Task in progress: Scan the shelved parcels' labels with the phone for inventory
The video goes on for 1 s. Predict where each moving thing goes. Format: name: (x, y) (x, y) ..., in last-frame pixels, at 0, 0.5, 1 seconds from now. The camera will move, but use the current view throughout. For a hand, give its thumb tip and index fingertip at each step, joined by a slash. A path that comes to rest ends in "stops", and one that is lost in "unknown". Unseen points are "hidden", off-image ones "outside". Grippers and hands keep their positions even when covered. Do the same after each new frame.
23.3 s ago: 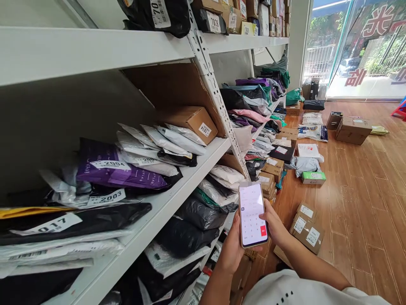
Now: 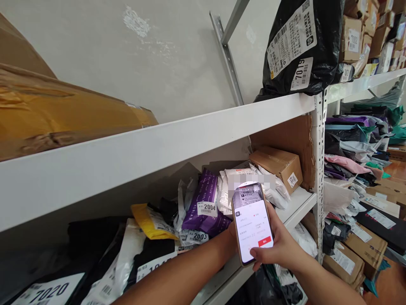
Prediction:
smartphone: (252, 222) (260, 225) (279, 229)
right hand: (246, 258)/(251, 200) (264, 260)/(263, 199) (288, 264)/(281, 206)

